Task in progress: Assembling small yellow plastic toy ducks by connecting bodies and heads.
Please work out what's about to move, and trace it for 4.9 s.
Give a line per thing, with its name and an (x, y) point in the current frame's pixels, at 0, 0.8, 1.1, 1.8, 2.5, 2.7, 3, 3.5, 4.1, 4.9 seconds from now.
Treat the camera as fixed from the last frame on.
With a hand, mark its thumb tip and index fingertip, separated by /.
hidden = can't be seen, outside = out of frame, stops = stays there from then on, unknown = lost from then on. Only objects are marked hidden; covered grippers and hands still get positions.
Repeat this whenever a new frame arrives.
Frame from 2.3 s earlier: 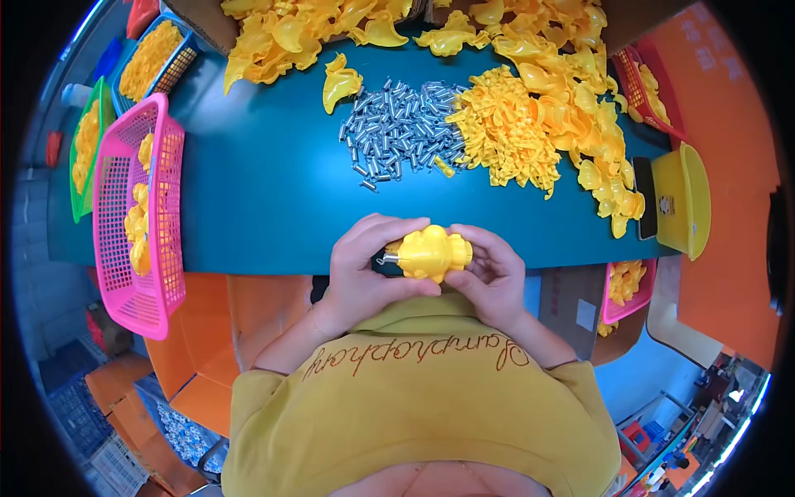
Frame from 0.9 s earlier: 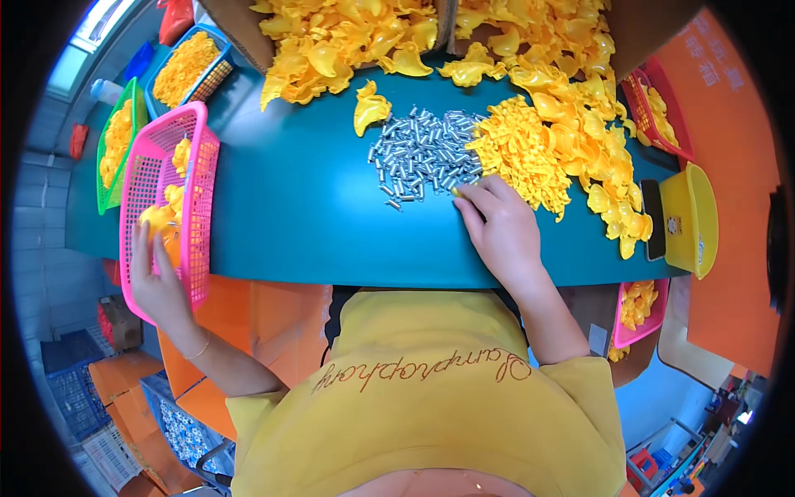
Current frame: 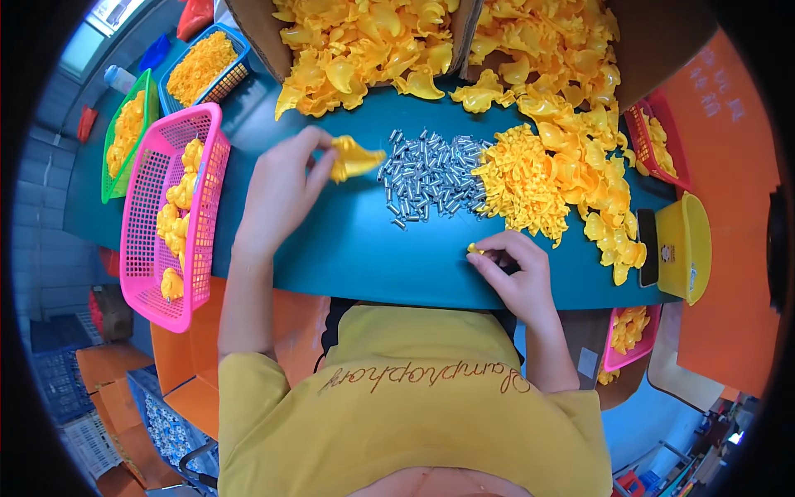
yellow duck body half shell: (353, 159) (445, 279) (445, 274) (441, 278) stops
small yellow plastic connector: (475, 250) (462, 259) (458, 263) (449, 258) (446, 257) hidden hidden hidden hidden hidden
small metal pin: hidden hidden hidden hidden hidden hidden hidden (449, 214) (444, 246) (434, 251)
left hand: (331, 153)/(327, 146) (458, 301)/(459, 263) (443, 310)/(444, 258) (452, 311)/(437, 254) (450, 315)/(434, 254) (451, 313)/(436, 253) (445, 316)/(434, 255) (444, 316)/(442, 247) unknown
right hand: (473, 257)/(478, 250) (474, 271)/(471, 261) (474, 264)/(470, 254) (459, 265)/(459, 257) (458, 270)/(454, 255) (474, 284)/(455, 264) (484, 240)/(478, 222) (462, 226)/(457, 216) (462, 259)/(449, 250) (453, 272)/(448, 259)

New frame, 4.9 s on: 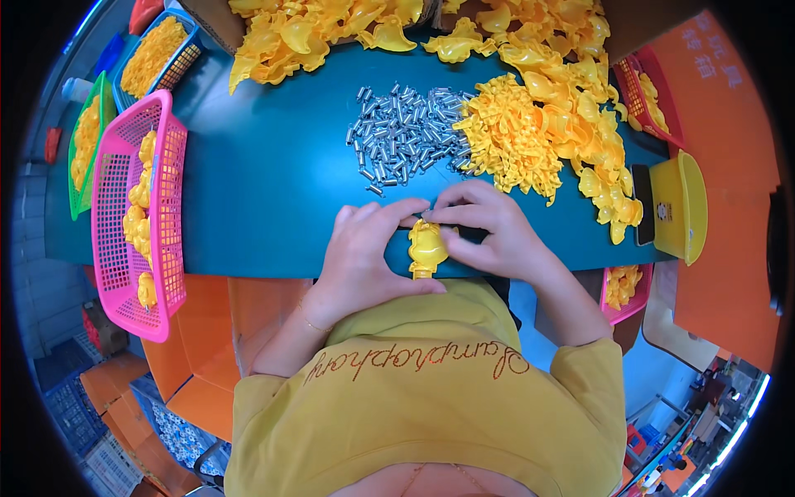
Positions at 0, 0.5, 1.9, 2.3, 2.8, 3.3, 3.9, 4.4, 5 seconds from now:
yellow duck body half shell: (427, 248) (416, 250) (438, 239) (440, 234) (438, 230) (439, 233) (439, 231) (433, 236) (434, 236)
yellow oval plastic piece: (570, 163) hidden (430, 233) (428, 232) (423, 231) (426, 231) (421, 236) stops
left hand: (435, 290)/(426, 207) (414, 290)/(421, 213) (444, 266)/(432, 203) (441, 264)/(432, 204) (447, 257)/(426, 199) (437, 266)/(431, 199) (431, 272)/(433, 201) stops
right hand: (441, 239)/(434, 225) (416, 238)/(417, 226) (441, 246)/(440, 234) (435, 250)/(437, 241) (435, 238)/(435, 238) (433, 247)/(436, 244) (417, 265)/(431, 247) (569, 95)/(571, 86) (552, 39)/(546, 34)

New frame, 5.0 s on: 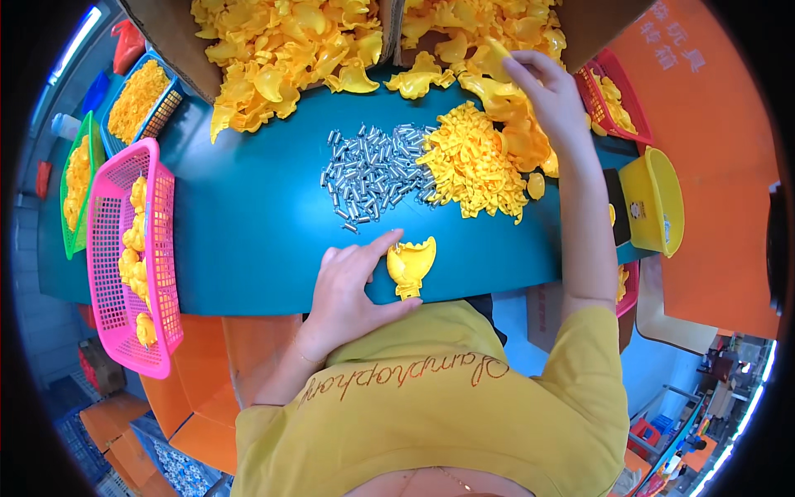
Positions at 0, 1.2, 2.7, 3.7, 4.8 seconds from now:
yellow duck body half shell: (410, 265) (404, 265) (400, 270) (416, 281) (414, 276)
small metal pin: (397, 246) (393, 245) hidden (379, 275) (443, 279)
yellow duck body half shell: (499, 52) (452, 265) (406, 268) (416, 272) (414, 265)
left hand: (411, 302)/(401, 232) (401, 302)/(397, 230) (410, 299)/(403, 229) (422, 313)/(405, 245) (411, 292)/(408, 266)
right hand: (505, 62)/(500, 57) (466, 297)/(456, 244) (429, 305)/(414, 252) (420, 313)/(426, 256) (420, 287)/(421, 269)

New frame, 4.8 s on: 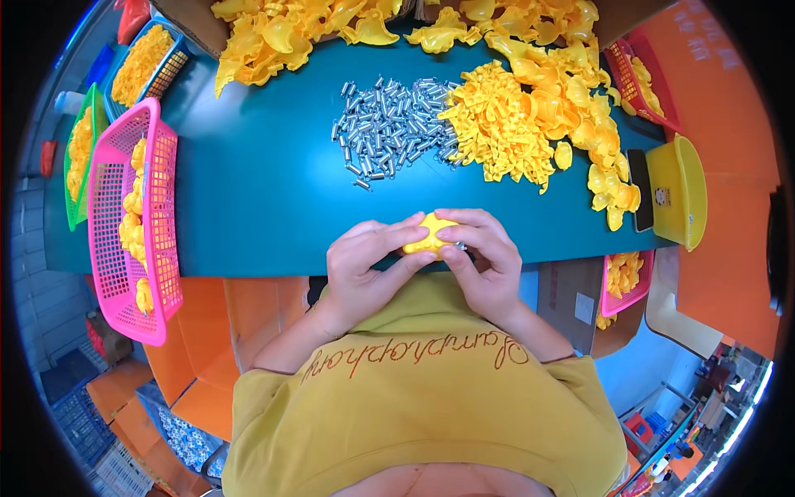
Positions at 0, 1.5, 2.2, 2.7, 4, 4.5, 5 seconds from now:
yellow duck body half shell: (430, 240) (128, 219) (128, 219) (128, 219) (128, 219) (128, 219) hidden
yellow duck body half shell: (431, 229) (128, 215) (128, 215) (128, 215) (128, 215) (128, 215) hidden
yellow duck body half shell: hidden (270, 54) (400, 260) (416, 249) stops
small yellow plastic connector: hidden (475, 206) (472, 217) (426, 229) (432, 226) (430, 227) hidden
left hand: (425, 258)/(423, 230) (284, 53)/(267, 26) (395, 289)/(410, 231) (398, 274)/(409, 243) (422, 289)/(417, 221) (422, 288)/(418, 220) (415, 290)/(416, 222)
right hand: (436, 253)/(437, 233) (484, 203)/(491, 190) (477, 229)/(475, 210) (437, 242)/(438, 233) (442, 239)/(437, 229) (447, 244)/(437, 229) (542, 191)/(545, 176)

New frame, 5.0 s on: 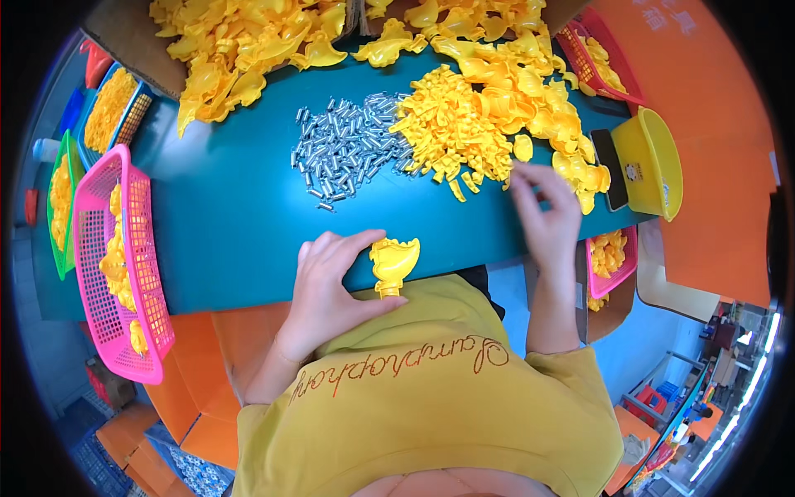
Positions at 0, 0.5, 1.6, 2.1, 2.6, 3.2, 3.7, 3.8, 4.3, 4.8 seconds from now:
yellow duck body half shell: (394, 263) (396, 246) (400, 243) (397, 246) (397, 239) (399, 250) (398, 250) (400, 250) stops
yellow oval plastic piece: (523, 148) (492, 204) (387, 241) (386, 241) (380, 244) (380, 254) stops
small metal pin: hidden hidden hidden hidden hidden hidden hidden hidden (403, 103) (390, 231)
left hand: (394, 302)/(385, 236) (402, 284)/(383, 220) (408, 271)/(383, 220) (407, 271)/(383, 222) (403, 271)/(380, 219) (402, 288)/(383, 235) (401, 287)/(382, 234) (401, 287)/(382, 234) (402, 287)/(382, 237) (400, 296)/(384, 237)
right hand: (507, 187)/(509, 172) (487, 220)/(496, 206) (400, 259)/(393, 228) (396, 256)/(393, 227) (389, 263)/(383, 232) (432, 90)/(424, 75) (431, 79)/(428, 72) (423, 87)/(420, 80) (411, 111)/(409, 103) (402, 230)/(398, 224)

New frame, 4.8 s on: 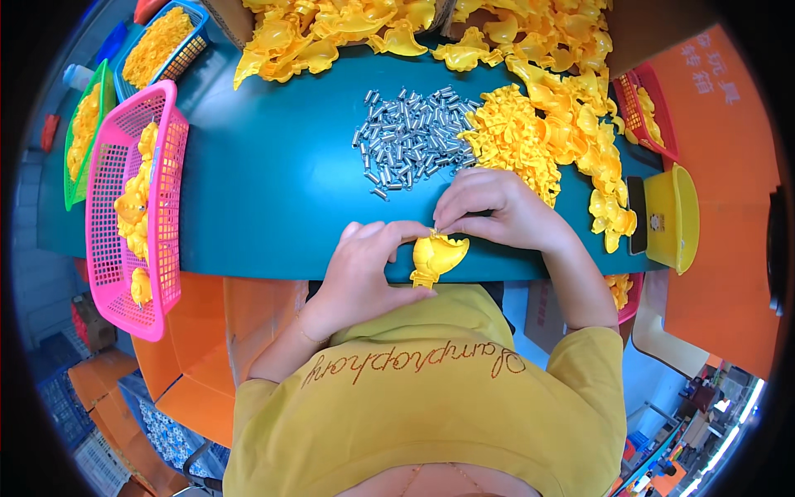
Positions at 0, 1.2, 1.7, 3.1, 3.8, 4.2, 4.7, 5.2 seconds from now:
yellow duck body half shell: (437, 257) (417, 253) (423, 248) (415, 244) (418, 251) (419, 251) (420, 247) (427, 254)
yellow oval plastic piece: (421, 255) (404, 245) (407, 247) (397, 242) hidden hidden hidden hidden
small metal pin: (435, 231) hidden hidden (404, 222) hidden hidden hidden hidden
yellow duck body half shell: hidden hidden (556, 135) (470, 246) (427, 248) (429, 249) (426, 244) (432, 249)
left hand: (427, 296)/(426, 236) (422, 288)/(413, 225) (422, 289)/(419, 223) (416, 284)/(409, 213) (420, 281)/(415, 213) (421, 279)/(419, 211) (424, 278)/(420, 208) (419, 277)/(414, 231)
right hand: (447, 233)/(445, 226) (417, 237)/(409, 212) (563, 123)/(563, 115) (471, 258)/(471, 216) (429, 292)/(428, 233) (430, 291)/(428, 232) (432, 287)/(425, 226) (430, 295)/(430, 230)

